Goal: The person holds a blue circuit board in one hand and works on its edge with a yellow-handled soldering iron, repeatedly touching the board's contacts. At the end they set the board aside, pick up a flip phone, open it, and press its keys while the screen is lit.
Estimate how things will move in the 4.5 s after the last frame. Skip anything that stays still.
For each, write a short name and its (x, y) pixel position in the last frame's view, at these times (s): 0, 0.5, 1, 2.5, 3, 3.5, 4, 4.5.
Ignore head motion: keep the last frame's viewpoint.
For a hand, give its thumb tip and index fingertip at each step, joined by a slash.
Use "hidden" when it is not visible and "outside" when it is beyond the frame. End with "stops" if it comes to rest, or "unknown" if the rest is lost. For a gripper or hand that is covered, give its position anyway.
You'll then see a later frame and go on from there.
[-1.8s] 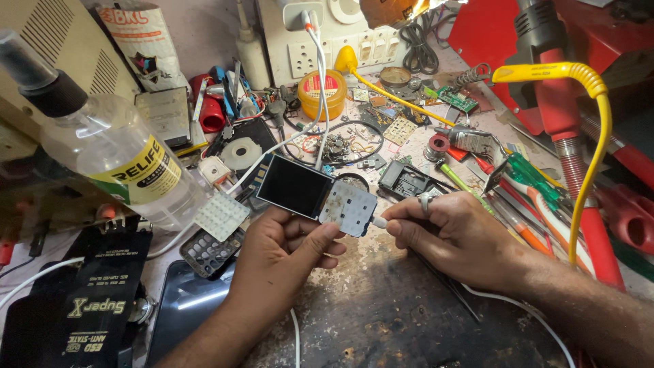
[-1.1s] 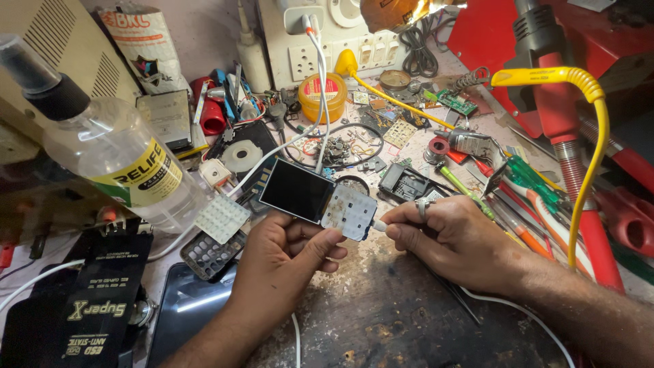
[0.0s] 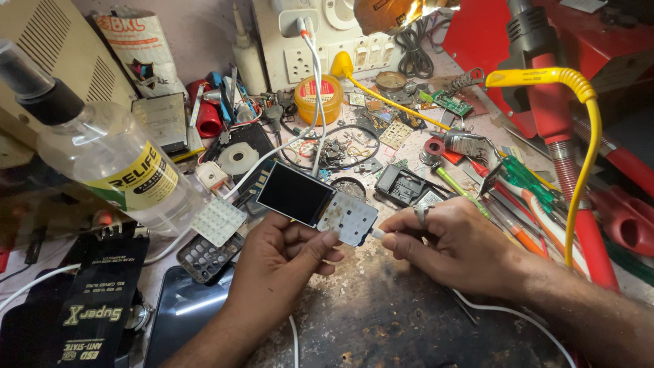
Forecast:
blue phone circuit board with screen and keypad: (317, 205) (318, 207) (322, 216) (336, 233) (338, 231) (349, 234) stops
white charging cable: (378, 234) (379, 241) (380, 261) (383, 309) stops
left hand: (328, 237)/(321, 230) (331, 239)/(320, 227) (336, 244)/(322, 216) (345, 262)/(337, 233) (346, 261)/(340, 230) (359, 270)/(351, 242) (362, 280)/(351, 238) (356, 269)/(354, 236)
right hand: (387, 244)/(381, 230) (390, 251)/(378, 238) (387, 279)/(381, 267) (426, 279)/(423, 262) (388, 263)/(377, 234) (377, 277)/(367, 275) (381, 282)/(355, 262) (378, 274)/(363, 274)

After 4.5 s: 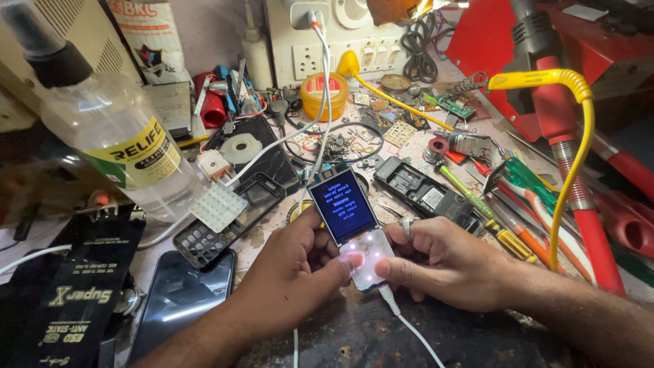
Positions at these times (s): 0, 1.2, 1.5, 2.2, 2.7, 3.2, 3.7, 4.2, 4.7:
blue phone circuit board with screen and keypad: (354, 228) (357, 226) (359, 227) (360, 229) (357, 228) (331, 242) (315, 230) (320, 238) (306, 227)
white charging cable: (388, 297) (388, 297) (388, 297) (388, 297) (388, 297) (407, 287) (407, 232) (419, 242) (416, 207)
left hand: (356, 263)/(355, 231) (366, 256)/(353, 230) (367, 264)/(354, 237) (367, 267)/(361, 239) (365, 261)/(352, 227) (361, 269)/(340, 208) (358, 270)/(331, 204) (358, 281)/(334, 213) (350, 261)/(317, 199)
right hand: (379, 269)/(363, 270) (379, 266)/(369, 272) (384, 267)/(386, 279) (384, 277)/(370, 280) (390, 281)/(371, 265) (385, 301)/(364, 242) (403, 247)/(393, 230) (412, 256)/(405, 236) (404, 219)/(392, 208)

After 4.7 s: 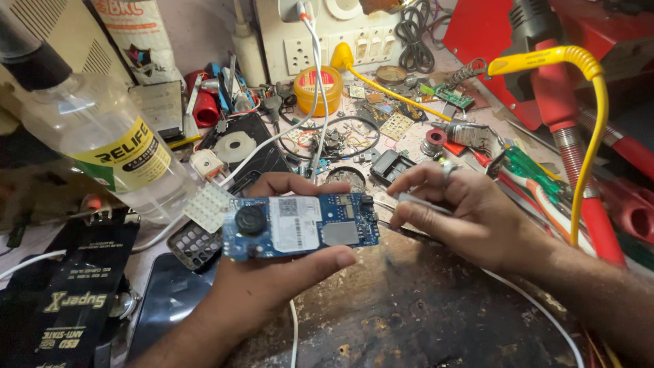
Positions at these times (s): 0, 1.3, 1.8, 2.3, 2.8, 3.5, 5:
blue phone circuit board with screen and keypad: (301, 224) (329, 256) (327, 257) (327, 258) (302, 227) (308, 239) (336, 201)
white charging cable: (411, 200) (406, 248) (404, 253) (403, 254) (400, 220) (392, 226) (400, 269)
left hand: (347, 257)/(312, 195) (366, 292)/(345, 235) (365, 293)/(348, 237) (364, 293)/(349, 237) (347, 261)/(315, 205) (356, 275)/(321, 217) (344, 240)/(339, 221)
right hand: (402, 212)/(390, 202) (406, 266)/(389, 243) (407, 268)/(393, 250) (404, 270)/(393, 252) (404, 234)/(396, 220) (399, 242)/(392, 225) (390, 257)/(380, 266)

